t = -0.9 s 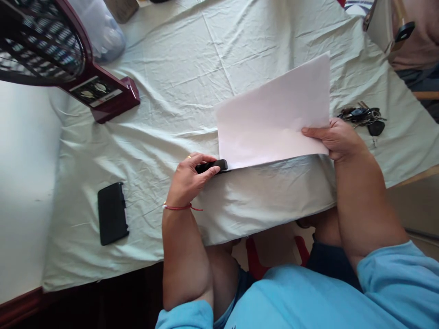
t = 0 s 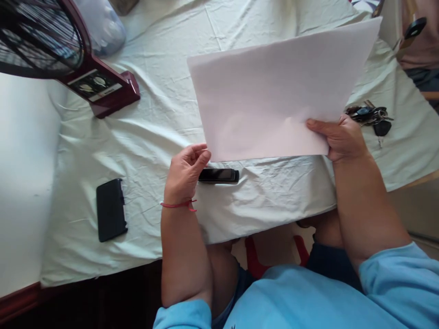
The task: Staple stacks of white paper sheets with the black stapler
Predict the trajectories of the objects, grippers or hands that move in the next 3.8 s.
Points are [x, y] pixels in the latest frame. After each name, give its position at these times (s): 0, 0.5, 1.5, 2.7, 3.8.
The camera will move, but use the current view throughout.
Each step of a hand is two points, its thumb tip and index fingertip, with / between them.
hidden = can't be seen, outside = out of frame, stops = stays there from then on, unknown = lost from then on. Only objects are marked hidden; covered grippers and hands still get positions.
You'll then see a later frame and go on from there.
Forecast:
stack of white paper sheets: [276, 98] [271, 101] [272, 101] [270, 102] [262, 110]
left hand: [215, 149]/[208, 151] [215, 147]/[204, 167] [203, 139]/[198, 153] [204, 138]/[199, 157] [203, 143]/[193, 152]
right hand: [300, 125]/[310, 113] [302, 115]/[307, 111] [303, 115]/[311, 111] [300, 116]/[308, 112] [290, 136]/[302, 123]

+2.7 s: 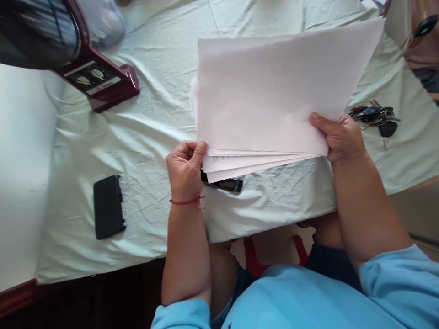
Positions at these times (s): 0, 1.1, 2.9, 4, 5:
stack of white paper sheets: [276, 99] [266, 107] [271, 124] [277, 89] [285, 102]
black stapler: [222, 184] [222, 184] [222, 184] [222, 184] [217, 171]
left hand: [206, 135]/[200, 154] [205, 140]/[194, 150] [211, 145]/[207, 154] [215, 138]/[210, 160] [222, 177]/[222, 167]
right hand: [305, 115]/[313, 111] [295, 135]/[307, 122] [292, 134]/[302, 126] [304, 118]/[310, 108] [304, 122]/[313, 115]

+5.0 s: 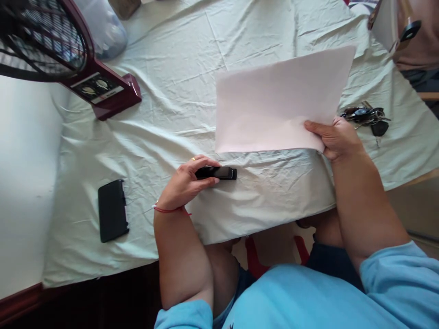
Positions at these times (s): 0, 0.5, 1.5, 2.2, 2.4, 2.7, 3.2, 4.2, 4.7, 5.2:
stack of white paper sheets: [280, 105] [277, 115] [273, 117] [273, 96] [272, 97] [270, 99] [274, 92] [269, 95] [270, 93] [257, 93]
black stapler: [216, 173] [211, 168] [209, 166] [218, 179] stops
left hand: [221, 179]/[221, 169] [217, 174]/[215, 164] [216, 165]/[215, 165] [216, 151]/[207, 158] [215, 149]/[203, 172] [216, 148]/[204, 163] [216, 146]/[201, 170] [205, 139]/[194, 160] [193, 139]/[195, 163] [200, 143]/[192, 146]
right hand: [299, 124]/[307, 117] [296, 129]/[304, 121] [294, 129]/[301, 123] [298, 121]/[310, 112] [299, 117]/[308, 111] [297, 117]/[305, 111] [299, 113]/[306, 105] [296, 119]/[305, 111] [298, 118]/[306, 111] [295, 129]/[307, 114]

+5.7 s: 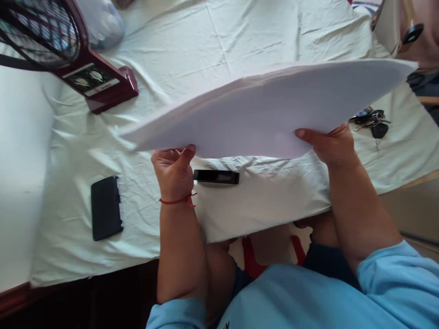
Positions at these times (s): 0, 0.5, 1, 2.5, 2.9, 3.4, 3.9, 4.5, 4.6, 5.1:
stack of white paper sheets: [268, 114] [270, 130] [266, 110] [266, 92] [267, 99] [279, 100] [275, 115] [274, 117] stops
black stapler: [217, 176] [217, 176] [217, 176] [217, 176] [217, 176] [217, 176] [211, 169] [206, 165] stops
left hand: [199, 144]/[185, 146] [206, 150]/[200, 148] [201, 141]/[192, 160] [210, 139]/[206, 151] [217, 142]/[206, 153] [223, 182]/[221, 169] [214, 176]/[214, 166] [214, 166]/[209, 162] [213, 163]/[209, 162] [216, 164]/[212, 165]
right hand: [293, 135]/[301, 126] [285, 140]/[297, 128] [291, 130]/[302, 116] [294, 127]/[303, 112] [294, 124]/[305, 117] [301, 124]/[310, 115] [296, 130]/[304, 123] stops

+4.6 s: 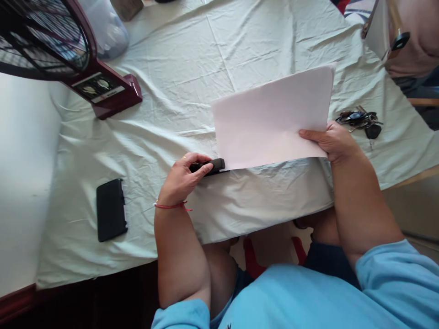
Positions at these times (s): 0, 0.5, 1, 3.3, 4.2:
stack of white paper sheets: [272, 121] [271, 123] [272, 110] [269, 102] [269, 87]
black stapler: [207, 166] [208, 167] [218, 182] stops
left hand: [214, 165]/[210, 164] [217, 166]/[213, 167] [212, 150]/[206, 153] [193, 136]/[198, 158] [193, 137]/[194, 156]
right hand: [294, 133]/[302, 127] [294, 131]/[301, 126] [297, 127]/[305, 118] [298, 117]/[305, 116] [296, 119]/[306, 110]

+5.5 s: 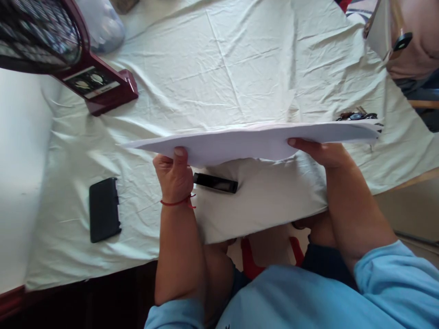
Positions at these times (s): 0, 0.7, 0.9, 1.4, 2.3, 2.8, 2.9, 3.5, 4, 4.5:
stack of white paper sheets: [254, 143] [257, 132] [257, 144] [262, 94] [262, 113] [276, 105] [279, 105] [274, 115] [278, 115] [276, 122]
black stapler: [216, 183] [216, 183] [216, 183] [216, 183] [216, 183] [216, 183] [216, 185] [208, 166] [206, 164] [204, 161]
left hand: [177, 140]/[188, 159] [204, 147]/[197, 145] [208, 150]/[204, 153] [195, 138]/[197, 160] [217, 151]/[206, 167] [225, 184]/[222, 167] [222, 196]/[227, 181] [211, 172]/[211, 162] [209, 170]/[208, 161] [208, 166]/[207, 157]
right hand: [285, 142]/[295, 130] [280, 144]/[288, 131] [280, 144]/[287, 137] [293, 127]/[301, 118] [288, 133]/[296, 122] [297, 127]/[306, 121] [297, 129]/[306, 121] [294, 134]/[301, 125] [297, 134]/[306, 124] [299, 135]/[302, 128]

